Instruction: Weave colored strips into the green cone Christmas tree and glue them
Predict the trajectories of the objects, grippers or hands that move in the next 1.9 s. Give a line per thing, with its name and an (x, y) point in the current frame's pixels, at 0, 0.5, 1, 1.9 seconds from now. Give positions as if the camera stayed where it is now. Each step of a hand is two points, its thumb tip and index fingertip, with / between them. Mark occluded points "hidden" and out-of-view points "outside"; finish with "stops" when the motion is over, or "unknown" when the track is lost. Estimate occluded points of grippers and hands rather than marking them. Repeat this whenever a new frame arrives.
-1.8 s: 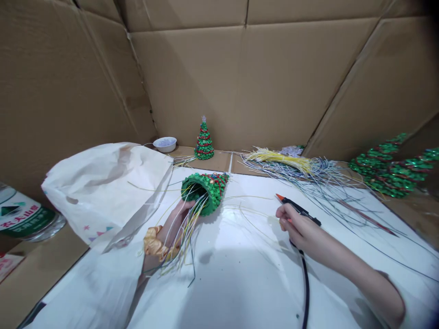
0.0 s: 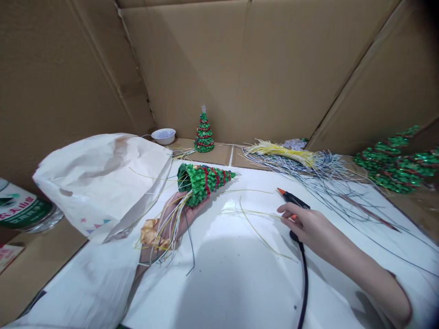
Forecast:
thin pale yellow strip: (250, 213) (248, 225) (244, 233) (248, 210)
right hand: (285, 217)/(279, 215) (287, 218)/(276, 220) (282, 222)/(279, 224) (285, 216)/(275, 219)

